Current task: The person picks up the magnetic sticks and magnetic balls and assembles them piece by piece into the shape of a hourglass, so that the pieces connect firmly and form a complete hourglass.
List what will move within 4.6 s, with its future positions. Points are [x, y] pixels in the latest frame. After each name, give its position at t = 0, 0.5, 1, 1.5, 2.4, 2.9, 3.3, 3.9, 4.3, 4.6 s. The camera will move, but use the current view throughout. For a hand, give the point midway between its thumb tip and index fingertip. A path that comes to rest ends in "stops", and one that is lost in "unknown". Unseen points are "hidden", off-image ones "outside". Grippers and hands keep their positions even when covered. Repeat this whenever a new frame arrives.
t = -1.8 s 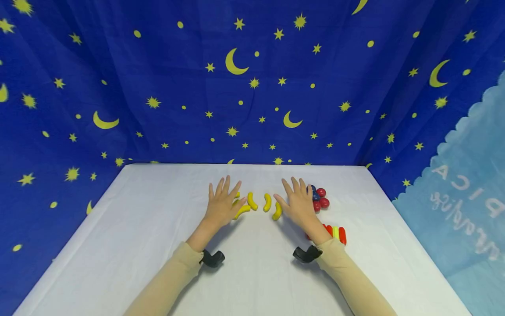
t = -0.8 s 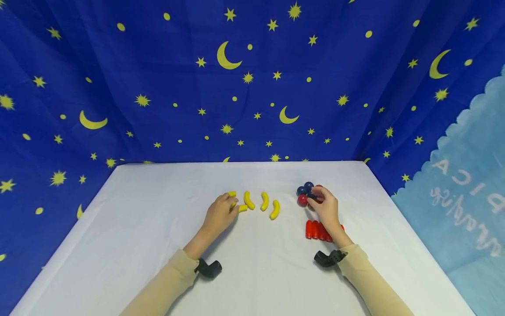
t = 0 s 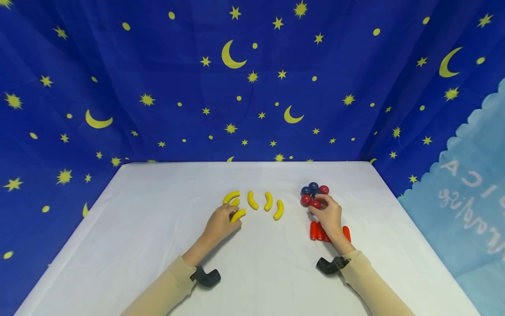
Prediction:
yellow curved magnetic stick: [238, 215] [236, 214] [243, 219] [245, 221] [239, 232] [236, 229] [236, 230] [237, 231] [241, 247] [241, 251]
yellow curved magnetic stick: [279, 210] [279, 210] [279, 210] [279, 210] [280, 207] [281, 207] [282, 208] [265, 218] [263, 221] [261, 222]
red magnetic ball: [316, 205] [294, 200] [268, 207] [259, 215] [251, 222] [247, 218] [246, 219] [247, 220] [247, 224] [244, 226]
left hand: [237, 218] [237, 216] [243, 220] [245, 222] [245, 227] [242, 221] [242, 220] [243, 221] [246, 225] [249, 227]
right hand: [310, 202] [290, 199] [265, 205] [256, 214] [270, 205] [280, 206] [280, 208] [262, 217] [258, 220] [256, 222]

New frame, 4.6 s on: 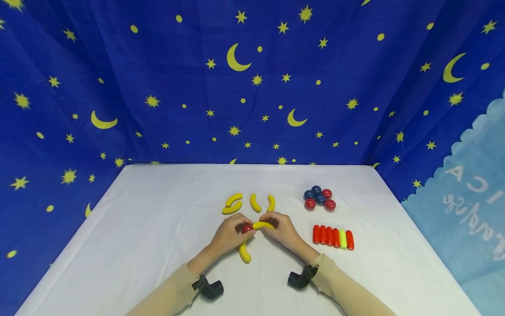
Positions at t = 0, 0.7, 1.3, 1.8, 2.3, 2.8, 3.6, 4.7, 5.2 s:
yellow curved magnetic stick: [244, 254] [246, 261] [245, 260] [246, 257] [251, 257] [255, 266] stops
yellow curved magnetic stick: [264, 225] [252, 227] [252, 226] [249, 221] [251, 222] [243, 234] [237, 237] [236, 236] [233, 248]
yellow curved magnetic stick: [271, 204] [271, 204] [271, 204] [271, 204] [271, 204] [271, 204] [276, 205] [263, 221] [258, 223]
red magnetic ball: [247, 228] [241, 241] [240, 241] [239, 238] [242, 240] [240, 252] [240, 253] [239, 253] [240, 258]
red magnetic ball: [310, 204] [309, 204] [308, 204] [284, 207] [264, 220] [256, 225] [247, 222] [246, 221] [241, 224]
left hand: [252, 230] [241, 230] [245, 222] [245, 223] [246, 224] [249, 225] [245, 221] [248, 222] [246, 225]
right hand: [259, 224] [295, 198] [304, 201] [281, 205] [261, 219] [263, 210] [276, 207] [261, 222] [264, 216]

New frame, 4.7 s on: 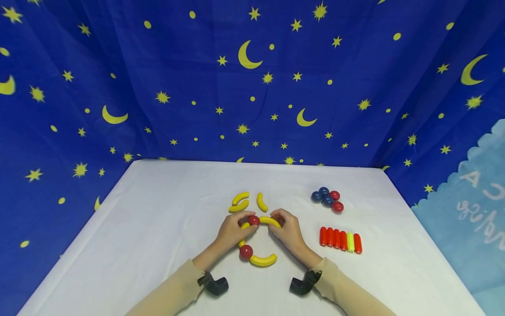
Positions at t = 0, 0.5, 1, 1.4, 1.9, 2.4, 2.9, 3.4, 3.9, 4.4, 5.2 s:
yellow curved magnetic stick: [264, 262] [264, 264] [265, 263] [265, 263] [265, 263] [265, 263] [265, 263] [264, 263] [270, 256] [280, 246] [287, 241]
yellow curved magnetic stick: [242, 235] [239, 247] [236, 252] [235, 252] [235, 252] [235, 252] [235, 252] [235, 252] [241, 251] [250, 249] [257, 242]
yellow curved magnetic stick: [271, 221] [266, 223] [257, 222] [255, 222] [257, 222] [256, 221] [256, 221] [256, 222] [258, 223] [264, 221] [271, 217]
red magnetic ball: [245, 252] [246, 257] [246, 261] [246, 262] [246, 262] [246, 262] [246, 262] [246, 262] [255, 260] [266, 256] [273, 250]
red magnetic ball: [253, 220] [248, 223] [243, 224] [241, 224] [242, 223] [241, 223] [241, 224] [241, 224] [243, 225] [248, 226] [256, 222]
red magnetic ball: [337, 207] [337, 207] [338, 205] [339, 204] [324, 201] [275, 227] [271, 230] [271, 230] [272, 233] [279, 228] [285, 224]
right hand: [268, 221] [271, 216] [317, 200] [334, 203] [320, 201] [273, 225] [271, 230] [259, 260] [266, 253] [274, 247] [347, 230]

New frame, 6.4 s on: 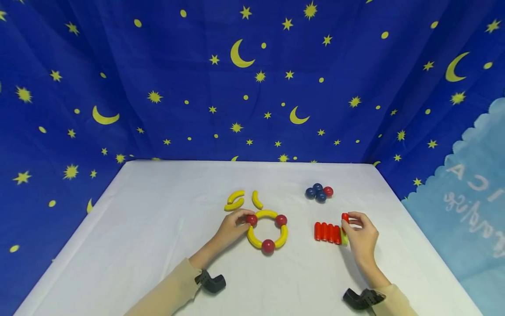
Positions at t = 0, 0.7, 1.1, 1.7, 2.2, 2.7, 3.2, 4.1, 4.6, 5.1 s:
yellow curved magnetic stick: [282, 237] [282, 237] [282, 237] [283, 237] [284, 236] [285, 235] [281, 234] [271, 231] [270, 224] [267, 216]
yellow curved magnetic stick: [252, 239] [252, 239] [252, 239] [253, 241] [256, 247] [265, 257] [263, 258] [259, 261] [272, 255] [285, 240]
yellow curved magnetic stick: [267, 213] [267, 213] [267, 213] [265, 214] [262, 217] [259, 224] [254, 227] [244, 235] [245, 238] [255, 242]
red magnetic ball: [267, 247] [267, 247] [267, 247] [269, 249] [275, 250] [282, 252] [280, 251] [275, 251] [279, 240] [281, 224]
red magnetic ball: [252, 219] [251, 219] [251, 220] [251, 222] [251, 230] [251, 241] [247, 244] [242, 251] [252, 253] [272, 250]
red magnetic ball: [281, 220] [281, 220] [281, 220] [280, 221] [276, 221] [273, 222] [267, 222] [258, 225] [256, 223] [254, 224]
red straight magnetic stick: [346, 219] [286, 208] [285, 211] [283, 211] [279, 210] [274, 213] [266, 214] [257, 217] stops
light green straight magnetic stick: [344, 238] [344, 238] [344, 238] [344, 236] [345, 234] [348, 231] [323, 221] [280, 241] [284, 230] [283, 213]
right hand: [343, 217] [286, 207] [284, 209] [322, 216] [342, 228] [347, 229] [321, 217] [275, 243] [279, 233] [279, 216]

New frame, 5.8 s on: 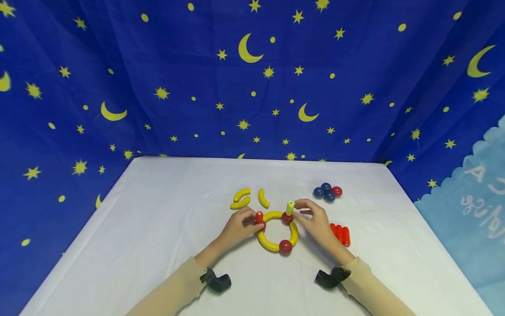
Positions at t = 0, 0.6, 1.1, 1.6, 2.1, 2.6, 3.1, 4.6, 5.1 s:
red straight magnetic stick: [346, 236] [347, 235] [349, 226] [298, 234] [292, 240] stops
dark blue magnetic ball: [329, 197] [329, 197] [329, 197] [329, 197] [329, 197] [329, 197] [328, 197] [294, 234] [293, 231]
right hand: [293, 209] [346, 232] [347, 224] [296, 233] [286, 242] [307, 213] [329, 191] [292, 235] [287, 240]

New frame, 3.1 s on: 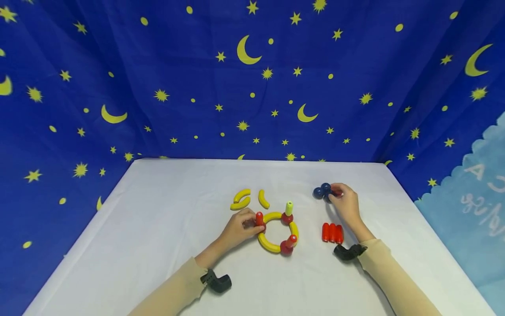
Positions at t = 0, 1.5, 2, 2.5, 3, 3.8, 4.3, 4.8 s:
yellow curved magnetic stick: [272, 216] [272, 216] [272, 216] [272, 216] [272, 216] [262, 237] [260, 241] [260, 241]
yellow curved magnetic stick: [294, 229] [294, 229] hidden hidden hidden [273, 216] [272, 218] hidden
yellow curved magnetic stick: [267, 245] [267, 245] [267, 245] [267, 245] [267, 245] [289, 246] stops
red magnetic ball: [287, 219] [287, 219] [287, 219] [287, 219] [287, 219] [264, 219] [262, 224] [262, 224]
red magnetic ball: [286, 248] [286, 248] [286, 248] [286, 248] [286, 248] [295, 226] stops
red magnetic ball: [261, 228] [261, 228] [260, 228] [258, 226] [258, 226] [274, 250] stops
red straight magnetic stick: [260, 219] [259, 218] [259, 218] [266, 220] [266, 223] [278, 234] stops
light green straight magnetic stick: [289, 209] [289, 209] [289, 209] [289, 209] [289, 209] [265, 211] [263, 213] [266, 217]
red straight magnetic stick: [291, 241] [291, 241] [289, 242] [285, 234] [283, 230] [291, 224] [291, 224] [287, 222]
dark blue magnetic ball: [327, 197] [294, 234] [293, 231] [283, 220] [279, 218] [282, 219] [282, 220] [277, 218]
left hand: [261, 227] [260, 225] [259, 222] [264, 223] [267, 225] [271, 239] [260, 215] [264, 217]
right hand: [329, 191] [292, 235] [287, 240] [283, 233] [281, 231] [287, 223] [287, 222] [283, 222]

